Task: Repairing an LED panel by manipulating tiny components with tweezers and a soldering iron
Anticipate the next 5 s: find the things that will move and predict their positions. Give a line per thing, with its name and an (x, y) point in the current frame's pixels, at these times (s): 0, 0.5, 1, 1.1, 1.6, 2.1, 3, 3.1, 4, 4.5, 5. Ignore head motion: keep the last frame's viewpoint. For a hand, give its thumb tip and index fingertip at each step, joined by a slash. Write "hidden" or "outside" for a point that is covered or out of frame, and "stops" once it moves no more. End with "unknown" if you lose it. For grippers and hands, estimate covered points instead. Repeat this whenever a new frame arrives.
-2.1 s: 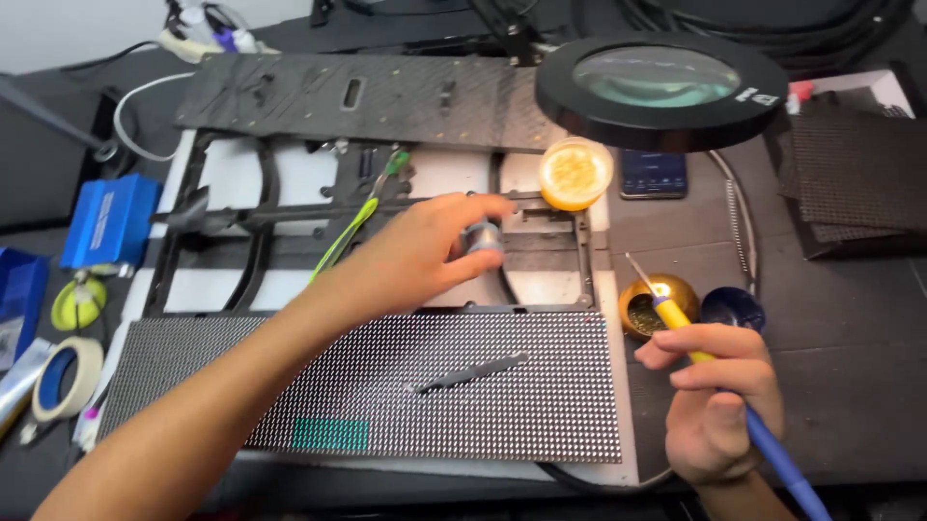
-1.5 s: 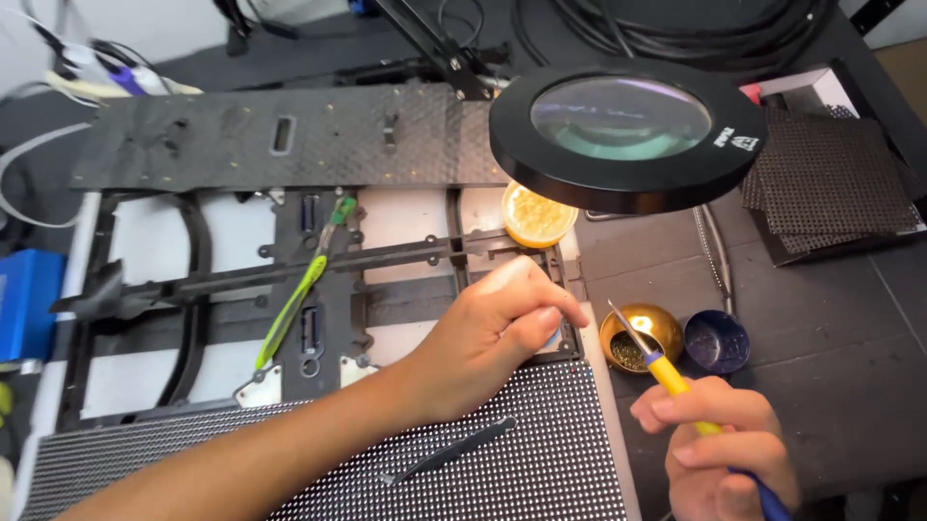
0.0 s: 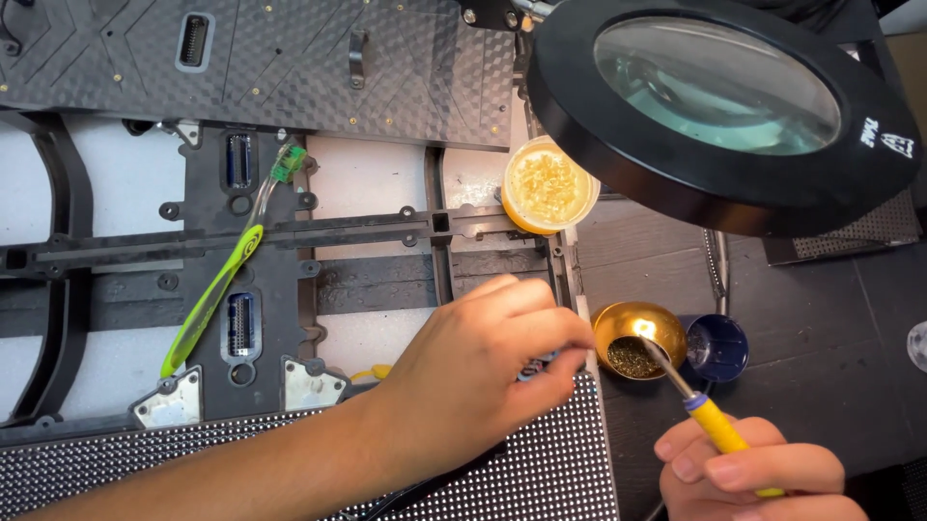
small solder wire spool with blue label: (536, 366) (552, 350) (565, 354) (568, 357) (615, 371) (630, 358) (632, 361) (632, 361) (629, 344) (523, 322) (526, 345)
yellow and blue soldering iron: (731, 441) (689, 444) (686, 457) (694, 467) (717, 472) (714, 471) (721, 469) (721, 468) (725, 468) (733, 466) (719, 460)
left hand: (586, 357)/(591, 350) (575, 339)/(573, 337) (584, 341)/(574, 344) (589, 347)/(577, 348) (639, 372)/(629, 366) (644, 362)/(645, 353) (647, 367)/(645, 359) (648, 367)/(645, 360) (662, 349)/(653, 345) (598, 326)/(554, 322) (579, 354)/(575, 345)
right hand: (726, 433)/(739, 485) (691, 499)/(673, 497) (665, 497)/(660, 508) (669, 502)/outside (687, 451)/(680, 508) (722, 454)/outside (718, 449)/outside (714, 449)/outside (708, 478)/outside outside (725, 518)/outside

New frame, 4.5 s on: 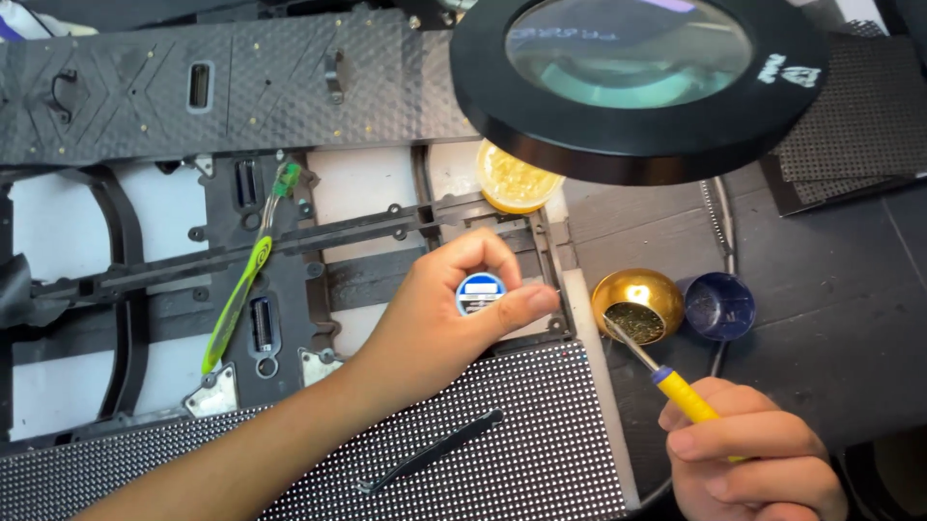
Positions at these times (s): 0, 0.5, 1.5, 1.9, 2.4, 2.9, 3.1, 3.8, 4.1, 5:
small solder wire spool with blue label: (481, 295) (484, 316) (470, 329) (470, 328) (468, 329) (468, 327) (465, 317) (494, 294) (494, 290) (495, 277)
yellow and blue soldering iron: (702, 415) (683, 410) (682, 407) (681, 407) (679, 407) (680, 407) (680, 403) (694, 415) (679, 433) (675, 446)
black tweezers: (435, 452) (435, 452) (435, 452) (435, 452) (435, 452) (435, 452) (435, 452) (435, 452) (435, 452) (536, 319)
left hand: (549, 292)/(511, 293) (532, 319)/(526, 311) (511, 334)/(510, 325) (509, 334)/(508, 326) (508, 333)/(507, 324) (506, 331)/(505, 322) (504, 320)/(501, 318) (510, 324)/(491, 285) (498, 371)/(466, 326) (555, 341)/(556, 313)
right hand: outside/(731, 487) (683, 461)/(697, 489) (679, 441)/(693, 463) (702, 441)/(687, 451) (690, 446)/(689, 445) (682, 445)/(689, 442) (691, 445)/(693, 445) (731, 477)/(727, 479) outside/(709, 495) (673, 472)/(657, 467)

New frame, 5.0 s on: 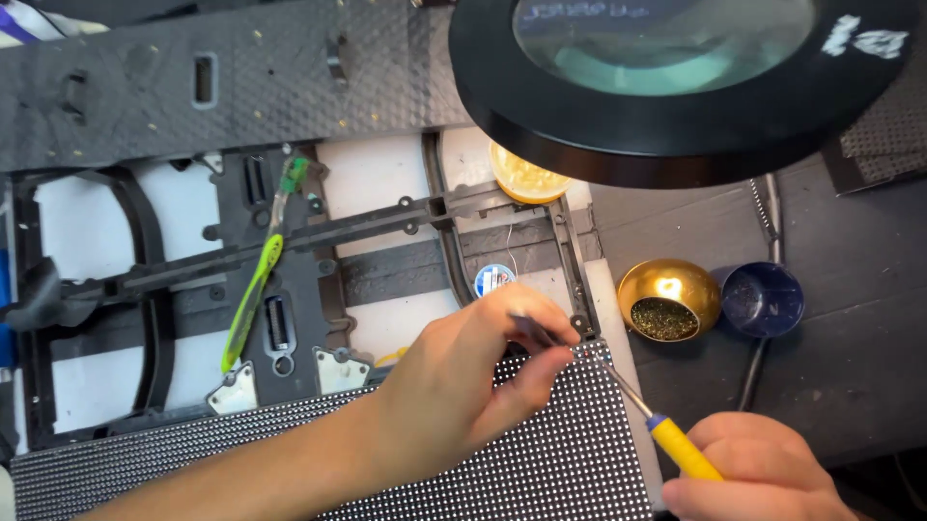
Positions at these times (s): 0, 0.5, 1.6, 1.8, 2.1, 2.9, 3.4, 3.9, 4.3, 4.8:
yellow and blue soldering iron: (697, 465) (688, 466) (674, 466) (670, 464) (671, 465) (667, 466) (665, 465) (669, 464) (666, 461) (662, 461)
black tweezers: (539, 331) (552, 344) (560, 355) (561, 357) (564, 356) stops
left hand: (558, 358)/(560, 327) (572, 354)/(570, 327) (577, 362)/(574, 336) stops
right hand: (693, 495)/(676, 485) (672, 509)/(655, 488) (661, 507)/(657, 491) (658, 505)/(652, 490) (654, 501)/(656, 495) (650, 495)/(660, 499) (648, 491)/(659, 499) (655, 489)/(674, 502) (647, 487)/(682, 508) (648, 492)/(657, 498)

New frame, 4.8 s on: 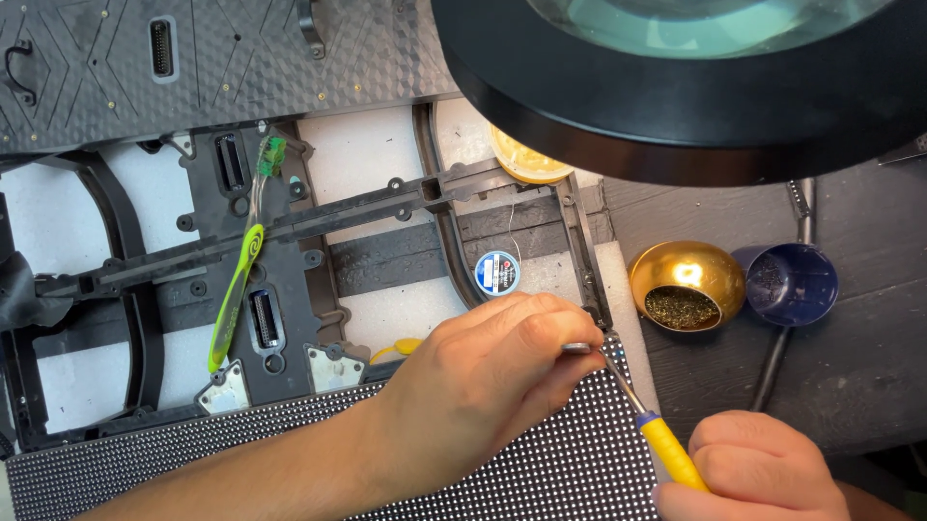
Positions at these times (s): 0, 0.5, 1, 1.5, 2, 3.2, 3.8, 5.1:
yellow and blue soldering iron: (682, 467) (685, 472) (686, 465) (703, 462) (694, 461) (694, 467) (694, 473) (698, 465)
right hand: (668, 504)/(675, 505) (672, 507)/(682, 511) (681, 511)/(674, 500) (706, 518)/(685, 503) (698, 515)/(685, 502) outside/(679, 510) outside/(682, 512) outside

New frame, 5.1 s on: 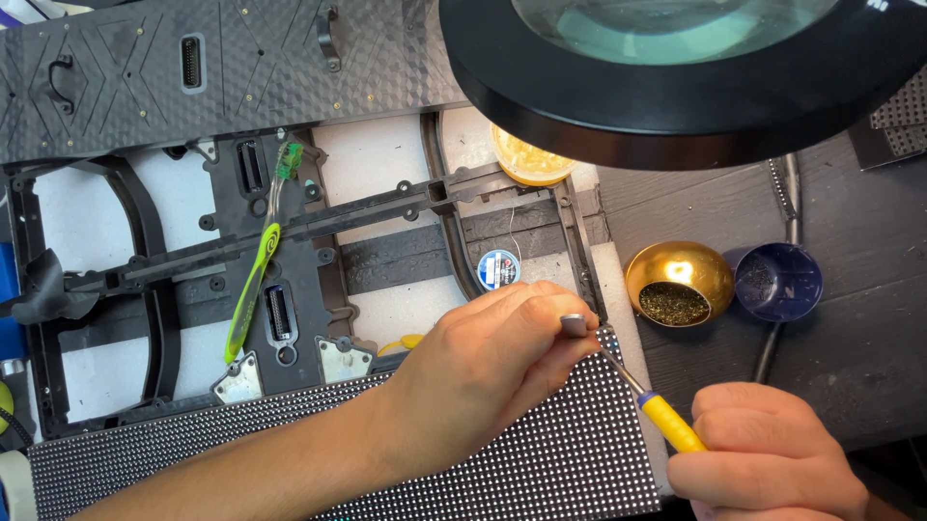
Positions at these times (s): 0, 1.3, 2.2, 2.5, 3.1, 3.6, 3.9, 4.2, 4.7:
yellow and blue soldering iron: (684, 437) (683, 439) (727, 437) (745, 419) (713, 433) (698, 436) (695, 437) (697, 458) outside
black tweezers: hidden (576, 325) (577, 324) (571, 320) (580, 329) (581, 332) (580, 332) (613, 399) outside
right hand: (675, 493)/(724, 513) (675, 497)/(729, 514) (712, 499)/(703, 480) (756, 489)/(737, 483) (719, 485)/(683, 461) (704, 486)/(677, 465) (698, 495)/(684, 472) outside outside

